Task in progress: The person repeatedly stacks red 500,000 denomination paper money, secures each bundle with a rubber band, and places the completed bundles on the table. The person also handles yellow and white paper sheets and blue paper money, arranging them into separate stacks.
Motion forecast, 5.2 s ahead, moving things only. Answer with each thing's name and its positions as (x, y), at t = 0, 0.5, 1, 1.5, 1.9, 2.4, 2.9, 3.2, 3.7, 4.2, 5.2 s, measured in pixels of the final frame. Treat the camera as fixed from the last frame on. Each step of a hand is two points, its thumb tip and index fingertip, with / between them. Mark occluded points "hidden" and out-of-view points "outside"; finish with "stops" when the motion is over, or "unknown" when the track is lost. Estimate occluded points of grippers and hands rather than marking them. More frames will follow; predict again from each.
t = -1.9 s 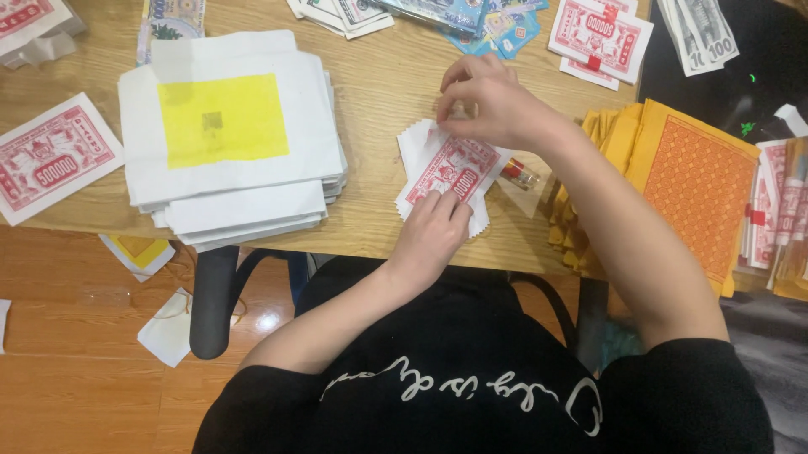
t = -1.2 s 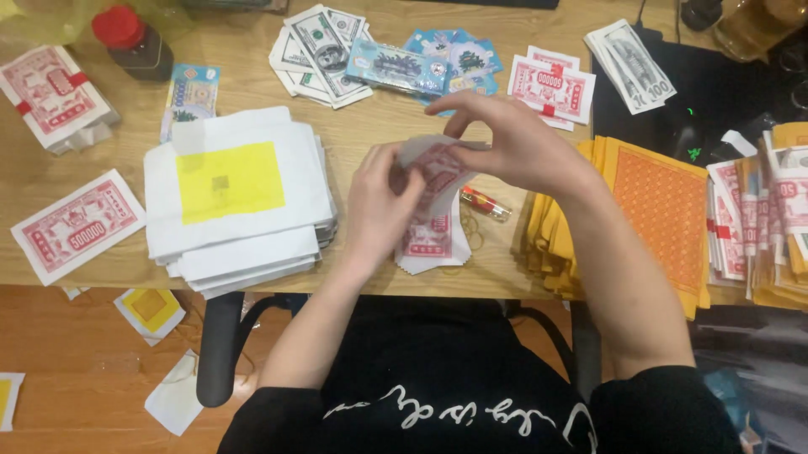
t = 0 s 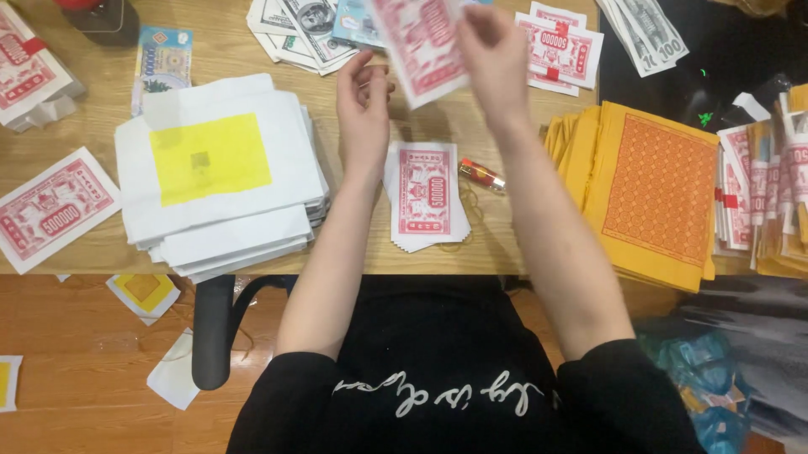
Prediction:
small batch of red 500,000 notes: (423, 44) (573, 39) (520, 51) stops
batch of red 500,000 notes: (425, 193) (425, 193) (425, 193) (425, 193) (426, 185) (449, 183) (451, 185) (451, 190) (453, 192) (440, 176) (437, 167)
left hand: (377, 72)/(374, 56) (384, 82)/(379, 64) (450, 217)/(443, 216) (441, 216)/(434, 223) (440, 220)/(433, 225) (422, 155)/(423, 144) (424, 153)/(432, 153) (433, 155)/(445, 158) (437, 158)/(448, 167) (433, 180)/(434, 162) (439, 207)/(440, 196)
right hand: (462, 22)/(456, 11) (598, 42)/(598, 40) (524, 34)/(527, 48) (419, 166)/(425, 141) (422, 163)/(425, 152) (465, 156)/(462, 150) (470, 159)/(464, 151) (471, 161)/(468, 155) (474, 162)/(469, 155) (476, 160)/(470, 152) (456, 146)/(451, 146)

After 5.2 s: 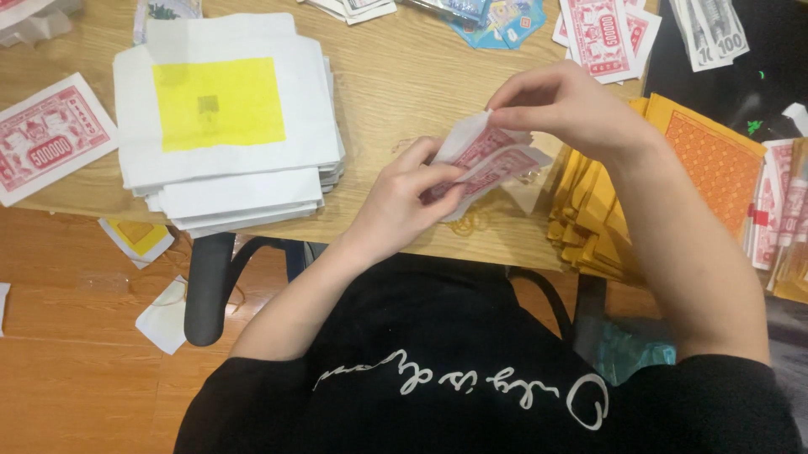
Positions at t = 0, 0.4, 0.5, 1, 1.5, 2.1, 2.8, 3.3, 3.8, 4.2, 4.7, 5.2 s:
batch of red 500,000 notes: (477, 144) (522, 97) (538, 89) (533, 107) (510, 121) (449, 39) (485, 13) (554, 29) (601, 40) stops
few loose red 500,000 notes: (496, 177) (470, 168) (454, 164) (426, 168) stops
thick stack of red 500,000 notes: (45, 139) (45, 139) (45, 139) (45, 139) (45, 139) (45, 139) (45, 139) (45, 139) (45, 139) (45, 139) (50, 137) (82, 176)
red lighter: (525, 165) (525, 165) (525, 165) (525, 165) (525, 165) (525, 165) (525, 165) (525, 165) (525, 165) (513, 161) (502, 157) (492, 154)
left hand: (464, 187)/(467, 176) (443, 169)/(445, 163) (432, 160)/(435, 161) (451, 130)/(445, 93) (499, 90)/(503, 79) (414, 51)/(422, 30) (441, 40)/(439, 29) (475, 85)/(473, 60) (462, 208)/(477, 186) (12, 117)/(13, 81) (45, 139)/(22, 128) (28, 147)/(33, 138)
right hand: (492, 122)/(486, 121) (532, 58)/(527, 57) (557, 37)/(553, 36) (558, 41)/(558, 41) (519, 65)/(520, 62) (469, 45)/(463, 28) (557, 11)/outside unknown

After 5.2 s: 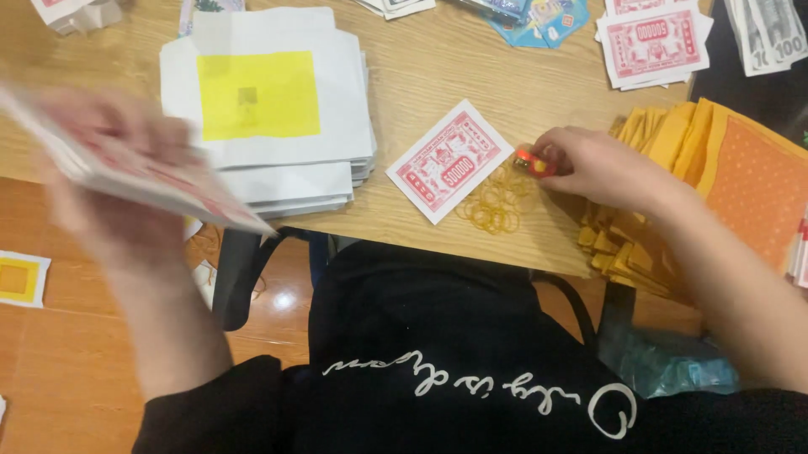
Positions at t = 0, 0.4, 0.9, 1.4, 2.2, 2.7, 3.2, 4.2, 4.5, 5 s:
thick stack of red 500,000 notes: (139, 170) (464, 133) (512, 139) (526, 156) (527, 150) (523, 159) (531, 150) (521, 162) (525, 141) (510, 175)
red lighter: (534, 163) (609, 114) (645, 119) (571, 187) (558, 186) (560, 162) (529, 194) (523, 194) (523, 168) (529, 154)
left hand: (92, 141)/(97, 132) (467, 109)/(511, 87) (522, 99)/(568, 94) (539, 109)/(590, 104) (481, 87)/(556, 106) (490, 111)/(562, 109) (486, 107)/(563, 124) (467, 105)/(549, 110) (467, 89)/(571, 111) (467, 100)/(544, 100)
right hand: (542, 187)/(538, 161) (608, 114)/(587, 111) (620, 136)/(621, 125) (569, 175)/(554, 163) (536, 189)/(536, 176) (537, 171)/(546, 132) (535, 191)/(525, 179) (537, 182)/(529, 173) (511, 174)/(527, 149) (523, 181)/(521, 173)

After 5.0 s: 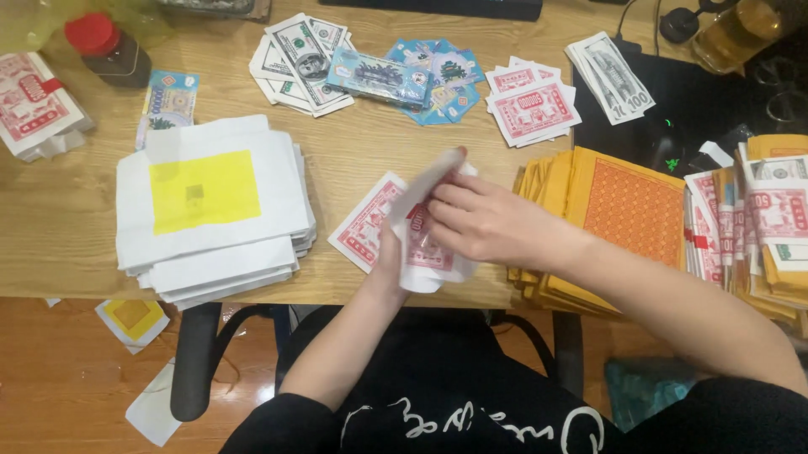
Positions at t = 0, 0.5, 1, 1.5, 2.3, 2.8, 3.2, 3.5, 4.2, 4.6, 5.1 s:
thick stack of red 500,000 notes: (427, 224) (425, 194) (433, 216) (426, 199) (415, 200) (420, 195) (434, 193) (432, 169) (297, 153) (299, 157) (326, 166)
red lighter: (440, 207) (456, 190) (451, 195) (446, 200) (423, 214) (413, 204) (422, 185) (427, 179) (448, 185) stops
left hand: (379, 170)/(444, 162) (393, 174)/(435, 164) (395, 182)/(434, 172) (396, 175)/(440, 168) (391, 160)/(435, 148) (372, 179)/(437, 169) (395, 168)/(430, 165) (422, 192)/(399, 168) (281, 177)/(249, 157) (282, 183)/(253, 163) (310, 190)/(284, 168)
right hand: (435, 228)/(431, 222) (431, 213)/(436, 194) (442, 223)/(435, 216) (431, 210)/(438, 191) (423, 210)/(421, 194) (411, 222)/(419, 209) (425, 203)/(435, 179) (436, 186)/(442, 163) (438, 220)/(411, 202) (418, 214)/(418, 216) (446, 192)/(439, 187)

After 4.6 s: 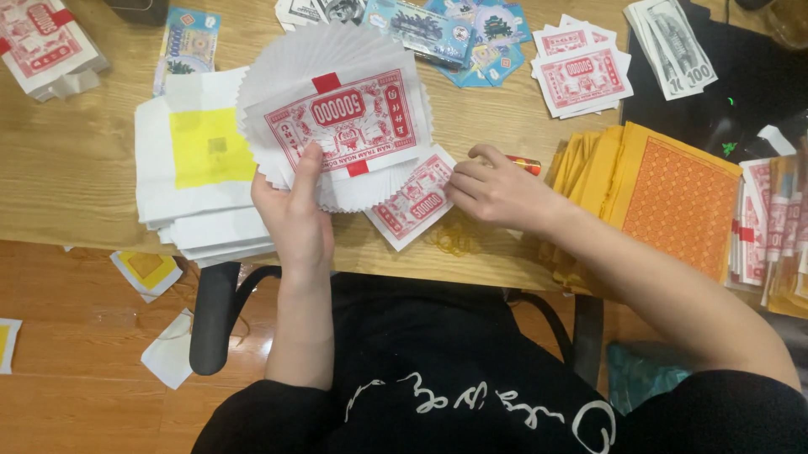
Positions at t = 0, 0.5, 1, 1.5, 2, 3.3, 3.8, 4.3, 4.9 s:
thick stack of red 500,000 notes: (336, 119) (365, 130) (392, 140) (394, 142) (400, 140) (412, 149) (419, 185) (229, 129) (264, 136)
batch of red notes with red band: hidden hidden hidden hidden hidden (423, 159) (457, 121) (435, 176) (424, 194)
left hand: (316, 146)/(286, 121) (347, 155)/(318, 129) (369, 162)/(349, 141) (370, 164)/(355, 144) (377, 161)/(363, 138) (390, 167)/(379, 142) (409, 174)/(395, 143) (231, 169)/(180, 145) (250, 166)/(210, 140)
right hand: (452, 188)/(451, 190) (488, 167)/(482, 161) (467, 123)/(474, 78) (467, 123)/(471, 72) (477, 118)/(472, 81) (479, 140)/(479, 123) (510, 91)/(509, 89) (470, 149)/(470, 153) (436, 199)/(413, 157)

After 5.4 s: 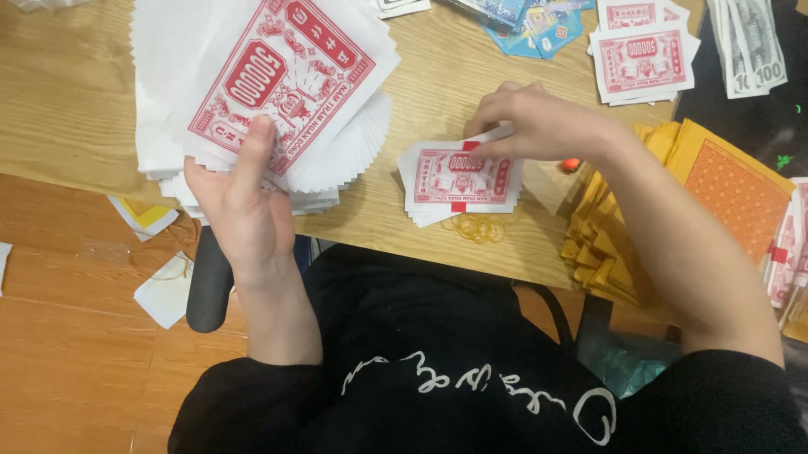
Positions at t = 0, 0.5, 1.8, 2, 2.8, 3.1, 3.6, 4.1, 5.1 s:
thick stack of red 500,000 notes: (284, 82) (473, 183) (459, 183) stops
batch of red notes with red band: (462, 177) (655, 69) (496, 43) (531, 24) (647, 68) stops
left hand: (264, 121)/(218, 80) (454, 185)/(444, 139) (471, 37)/(478, 24) (498, 34)/(495, 29) (497, 194)/(509, 183) (472, 198)/(469, 206) (467, 209)/(468, 201) (464, 201)/(463, 215) (465, 205)/(465, 211)
right hand: (475, 155)/(476, 150) (699, 55)/(686, 46) (524, 70)/(518, 48) (581, 38)/(577, 37) (695, 49)/(717, 58) (567, 121)/(555, 115) (542, 162)/(518, 151) (547, 156)/(513, 142) (510, 161)/(508, 145)

